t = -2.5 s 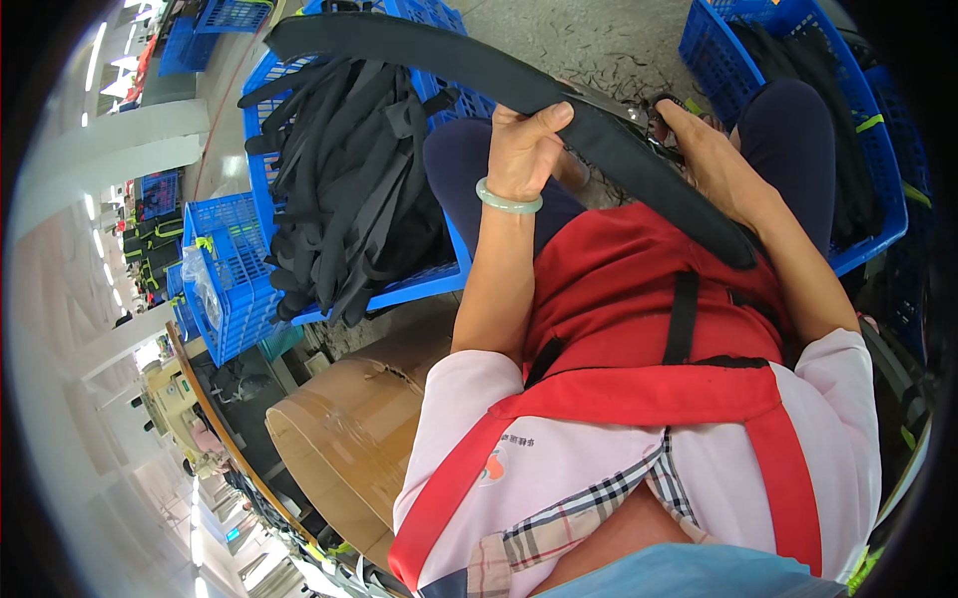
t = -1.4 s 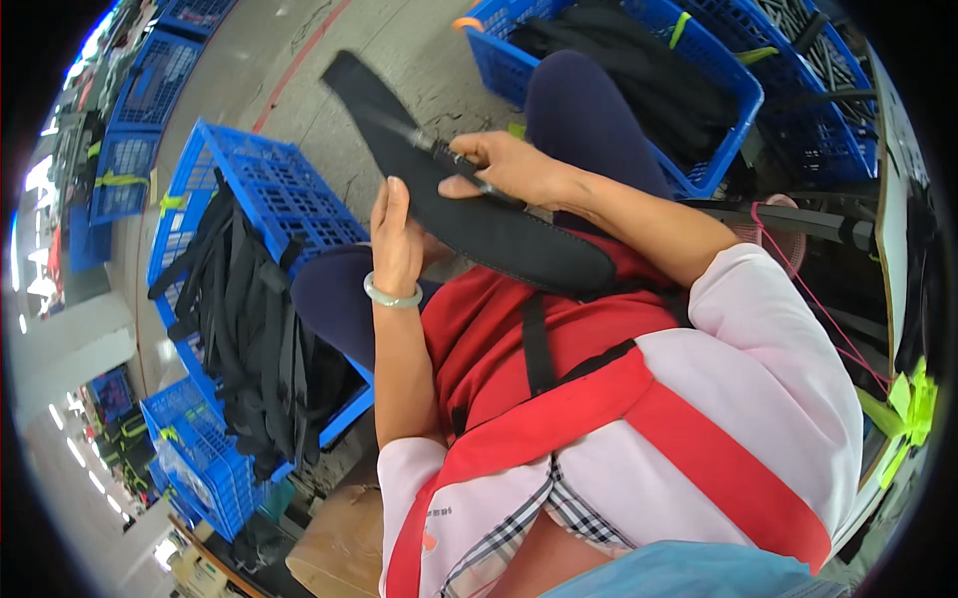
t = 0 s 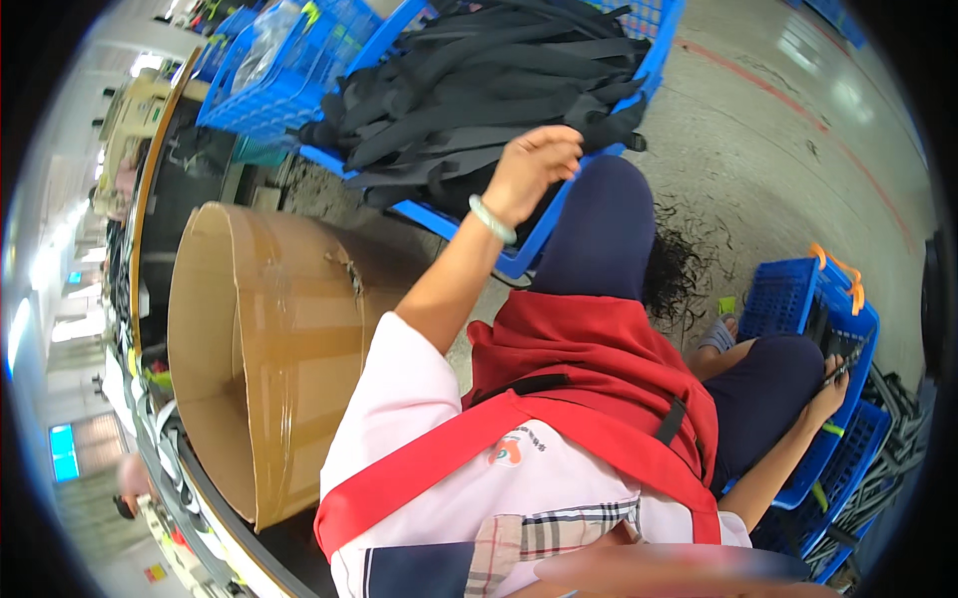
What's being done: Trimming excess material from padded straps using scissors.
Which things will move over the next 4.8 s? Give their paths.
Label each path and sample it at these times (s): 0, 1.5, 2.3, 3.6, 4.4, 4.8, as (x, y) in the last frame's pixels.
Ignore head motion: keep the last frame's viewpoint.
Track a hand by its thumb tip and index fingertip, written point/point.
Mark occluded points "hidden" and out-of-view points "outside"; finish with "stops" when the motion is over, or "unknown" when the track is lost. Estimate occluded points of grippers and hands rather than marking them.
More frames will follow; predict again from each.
black-handled scissors: (841, 368) (783, 260) (767, 268) (732, 310) (730, 296) (736, 304)
black padded strap: hidden (743, 176) (722, 173) (719, 183) (719, 172) (717, 175)
left hand: (572, 153)/(578, 144) (731, 236)/(743, 210) (722, 249)/(727, 233) (715, 254)/(725, 235) stops
right hand: (831, 360)/(837, 354) (758, 269)/(747, 278) (744, 288)/(748, 279) (706, 337)/(721, 326) (703, 326)/(722, 316) (711, 324)/(726, 319)

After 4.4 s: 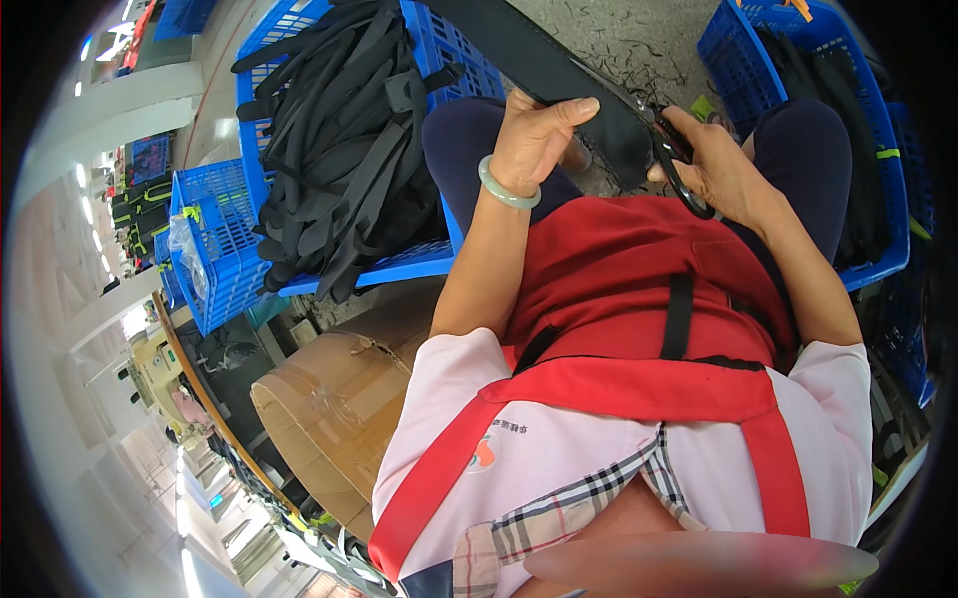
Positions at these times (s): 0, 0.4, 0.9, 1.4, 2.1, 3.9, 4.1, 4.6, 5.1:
black-handled scissors: (651, 120) (663, 122) (633, 110) (643, 112) (639, 111) (645, 116) stops
black padded strap: (501, 33) (506, 36) (499, 31) (497, 34) (485, 21) (505, 40) (509, 34) (490, 34) (499, 45)
left hand: (588, 109)/(577, 83) (587, 104)/(579, 80) (578, 94)/(570, 78) (571, 88)/(562, 70) (571, 87)/(561, 70) (567, 87)/(561, 75) (574, 91)/(568, 76) (562, 81)/(552, 68) (564, 83)/(548, 70)
right hand: (645, 176)/(667, 143) (651, 167)/(671, 143) (629, 181)/(650, 129) (646, 188)/(660, 132) (633, 165)/(654, 135) (632, 160)/(655, 144) (632, 159)/(660, 140) (636, 158)/(664, 140) (628, 177)/(654, 137)

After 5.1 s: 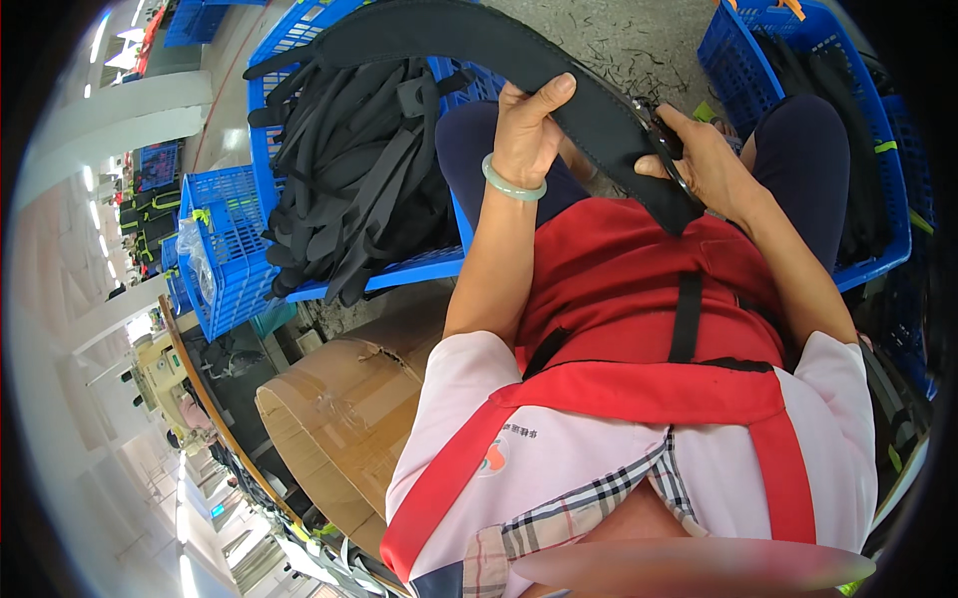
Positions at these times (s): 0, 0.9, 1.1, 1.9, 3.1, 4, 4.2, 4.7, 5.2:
black-handled scissors: (647, 118) (646, 113) (642, 111) (639, 109) (641, 109) (643, 101) (647, 101) (646, 89) (659, 75)
black padded strap: (509, 48) (509, 45) (511, 46) (508, 53) (520, 57) (540, 66) (544, 66) (550, 58) (566, 42)
left hand: (571, 84)/(555, 72) (571, 79)/(560, 69) (577, 85)/(564, 74) (558, 71)/(546, 61) (578, 83)/(563, 70) (584, 85)/(569, 68) (590, 90)/(577, 72) (597, 83)/(586, 64) (610, 72)/(598, 47)
right hand: (634, 173)/(658, 136) (631, 152)/(657, 134) (629, 153)/(657, 132) (626, 149)/(652, 127) (630, 152)/(651, 133) (634, 159)/(654, 119) (637, 153)/(656, 122) (641, 134)/(655, 119) (647, 120)/(664, 98)

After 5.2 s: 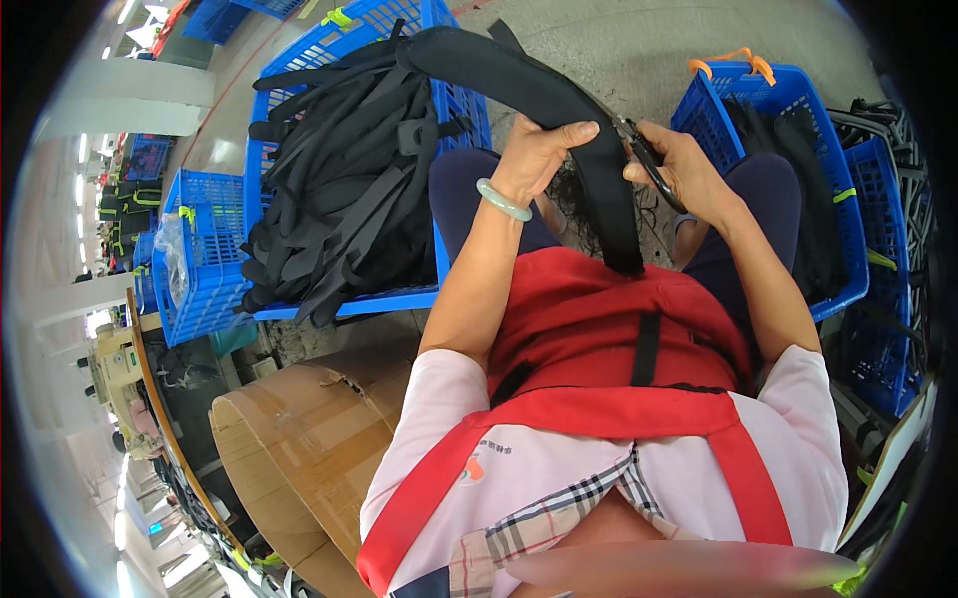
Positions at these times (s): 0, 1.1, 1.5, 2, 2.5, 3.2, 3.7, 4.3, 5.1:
black-handled scissors: (633, 136) (661, 113) (661, 175) (653, 170) (667, 172) (689, 183) (697, 192) (706, 201) (734, 206)
black padded strap: (560, 102) (617, 199) (594, 199) (597, 202) (606, 215) (620, 232) (624, 239) (625, 249) (633, 266)
left hand: (592, 130)/(586, 109) (622, 160)/(629, 148) (576, 131)/(579, 125) (586, 134)/(591, 131) (605, 148)/(612, 141) (634, 170)/(643, 160) (644, 178)/(653, 169) (649, 196)/(661, 187) (669, 229)/(682, 215)
right hand: (619, 173)/(635, 157) (637, 123)/(638, 138) (646, 232)/(682, 195) (639, 214)/(669, 189) (666, 211)/(690, 204) (691, 223)/(704, 218) (701, 248)/(710, 222) (711, 249)/(722, 223) (742, 253)/(755, 204)

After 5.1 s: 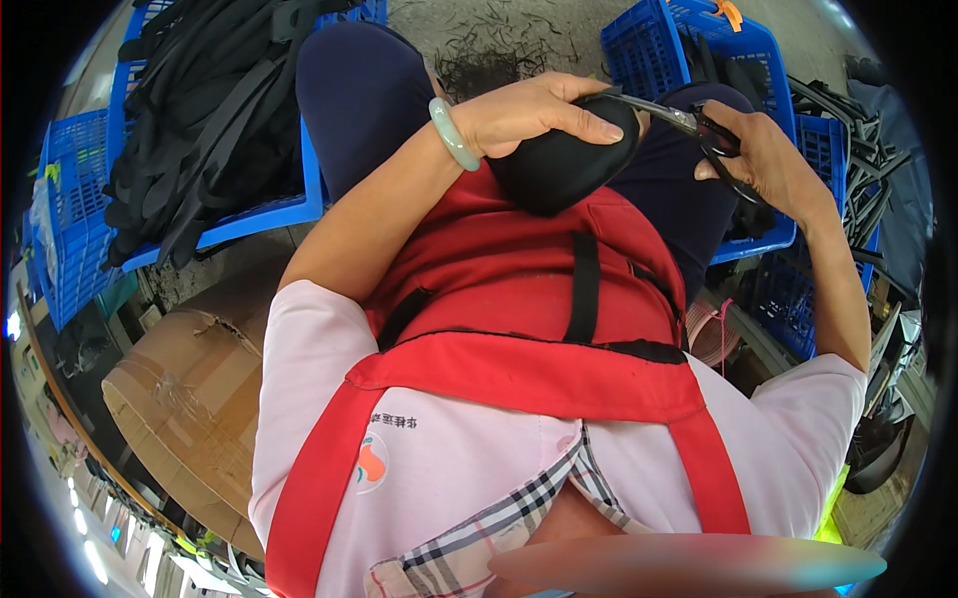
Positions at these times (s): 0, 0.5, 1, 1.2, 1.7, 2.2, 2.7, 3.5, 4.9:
black-handled scissors: (695, 126) (685, 115) (679, 100) (673, 94) (632, 45) (619, 20) (553, 56) (549, 61) (566, 73)
black padded strap: (560, 170) (560, 177) (560, 181) (560, 180) (573, 118) outside outside outside outside
left hand: (615, 133)/(629, 121) (620, 152)/(638, 139) (624, 157)/(632, 146) (619, 154)/(626, 142) (580, 94)/(590, 62) (554, 12)/(554, 3) (479, 7)/outside (471, 2)/outside (494, 35)/(490, 2)
right hand: (698, 179)/(720, 131) (703, 160)/(716, 110) (705, 132)/(694, 69) (696, 128)/(695, 68) (630, 88)/(640, 71) (569, 44)/(575, 46) (538, 124)/(561, 84) (533, 139)/(549, 90) (550, 135)/(579, 103)

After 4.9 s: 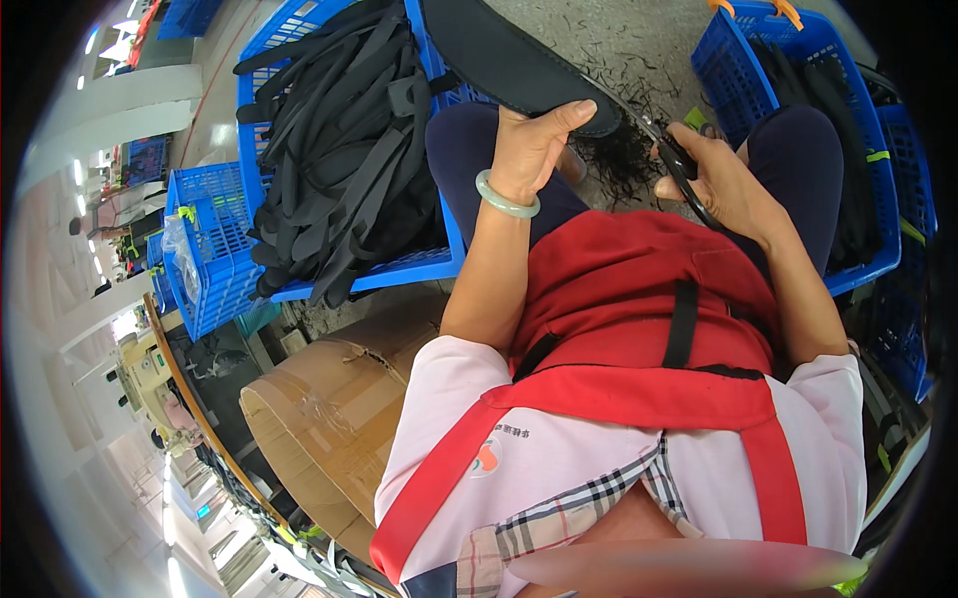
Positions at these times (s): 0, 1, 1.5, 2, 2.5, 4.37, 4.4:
black-handled scissors: (656, 135) (645, 126) (645, 124) (640, 119) (642, 118) (635, 117) (635, 116)
black padded strap: (476, 42) (509, 43) stops
right hand: (649, 199)/(674, 159) (640, 200)/(667, 149) (641, 175)/(666, 156) (648, 170)/(655, 129) (655, 157)/(654, 120) (652, 170)/(650, 132) (653, 168)/(651, 130)

